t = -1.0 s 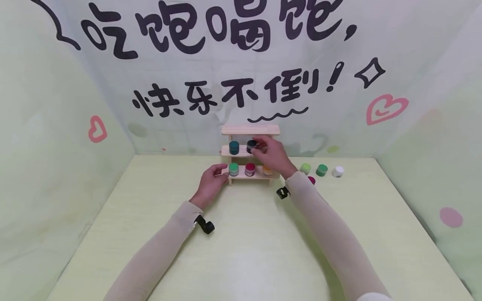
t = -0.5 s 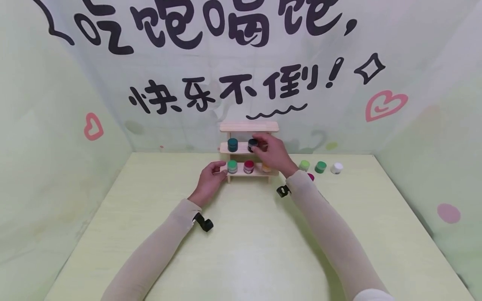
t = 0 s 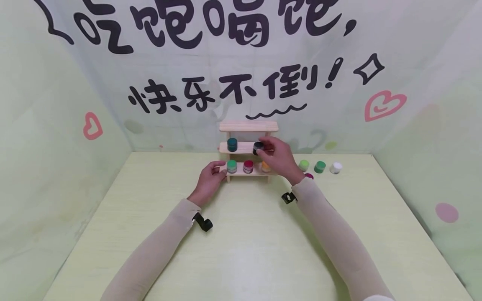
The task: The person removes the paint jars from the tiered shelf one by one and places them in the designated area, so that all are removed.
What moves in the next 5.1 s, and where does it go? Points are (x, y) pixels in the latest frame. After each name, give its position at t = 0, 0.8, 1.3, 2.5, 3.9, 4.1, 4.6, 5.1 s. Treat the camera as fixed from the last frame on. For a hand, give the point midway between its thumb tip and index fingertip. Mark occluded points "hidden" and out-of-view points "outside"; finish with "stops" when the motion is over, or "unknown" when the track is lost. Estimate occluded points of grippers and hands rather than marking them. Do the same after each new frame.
black paint jar: (258, 148) (272, 158) (282, 166) (312, 176) (325, 182) stops
right hand: (259, 145) (273, 156) (285, 164) (313, 175) (327, 177) (327, 174) (311, 164) (288, 158)

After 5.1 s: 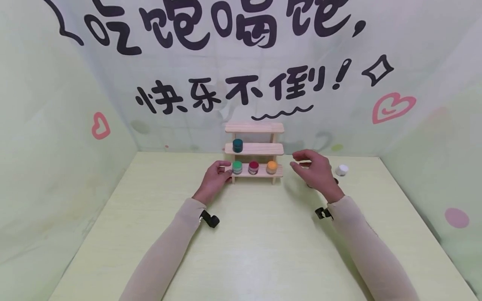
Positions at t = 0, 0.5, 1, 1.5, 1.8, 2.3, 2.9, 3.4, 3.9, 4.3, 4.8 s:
dark teal paint jar: (238, 145) (238, 145) (238, 145) (238, 145) (238, 144) (239, 144) (251, 148) (271, 153) (280, 159) (291, 162) (308, 164)
right hand: (294, 159) (269, 156) (247, 145) (237, 145) (236, 144) (236, 143) (251, 147) (270, 153) (279, 159) (291, 161) (310, 163)

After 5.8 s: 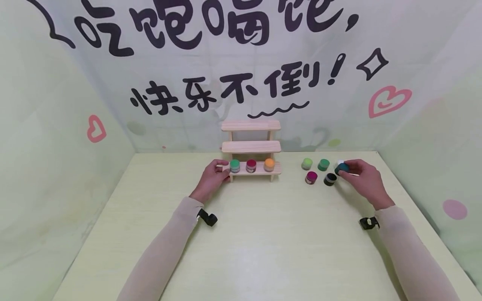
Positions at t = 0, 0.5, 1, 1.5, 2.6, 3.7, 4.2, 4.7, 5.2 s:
dark teal paint jar: (342, 169) (348, 178) stops
orange paint jar: (269, 165) (269, 165) (269, 165) (269, 165) (269, 165) (268, 165) (270, 167) (277, 172) (288, 182)
right hand: (344, 168) (351, 177) (350, 177) (352, 168) (298, 159) (267, 164) (270, 166) (276, 171) (287, 182)

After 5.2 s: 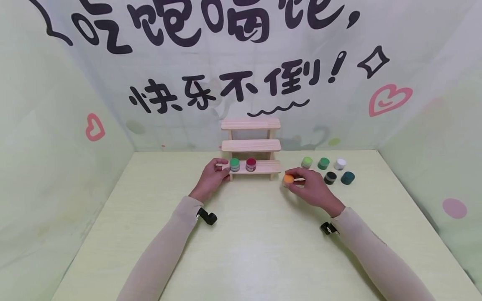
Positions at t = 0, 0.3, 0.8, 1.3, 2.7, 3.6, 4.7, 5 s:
orange paint jar: (288, 181) (295, 185) (306, 191) (316, 193) stops
right hand: (287, 181) (294, 185) (307, 191) (317, 193) (305, 175) (271, 165) (249, 164) (249, 165)

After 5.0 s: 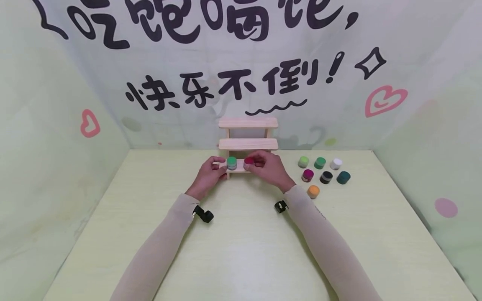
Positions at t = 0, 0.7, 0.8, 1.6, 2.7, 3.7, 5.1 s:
red paint jar: (249, 163) (251, 163) (254, 163) (265, 170) (294, 176) (323, 179) (333, 191)
right hand: (247, 164) (249, 164) (251, 163) (263, 169) (292, 176) (324, 179) (333, 192)

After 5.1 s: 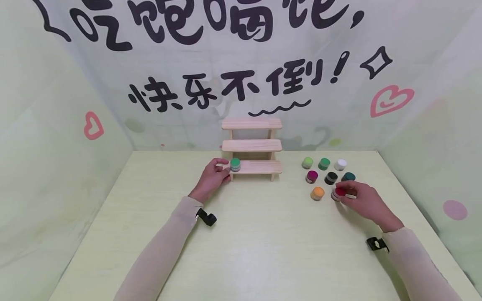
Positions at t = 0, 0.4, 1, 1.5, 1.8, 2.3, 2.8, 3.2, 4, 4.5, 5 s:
mint green paint jar: (236, 165) (236, 165) (236, 165) (236, 165) (236, 165) (236, 165) (236, 165) (236, 165) (240, 166) (256, 170) (274, 173)
right hand: (337, 193) (343, 184) (328, 177) (303, 172) (290, 168) (268, 164) (250, 160) (240, 162) (239, 166) (254, 169) (273, 172)

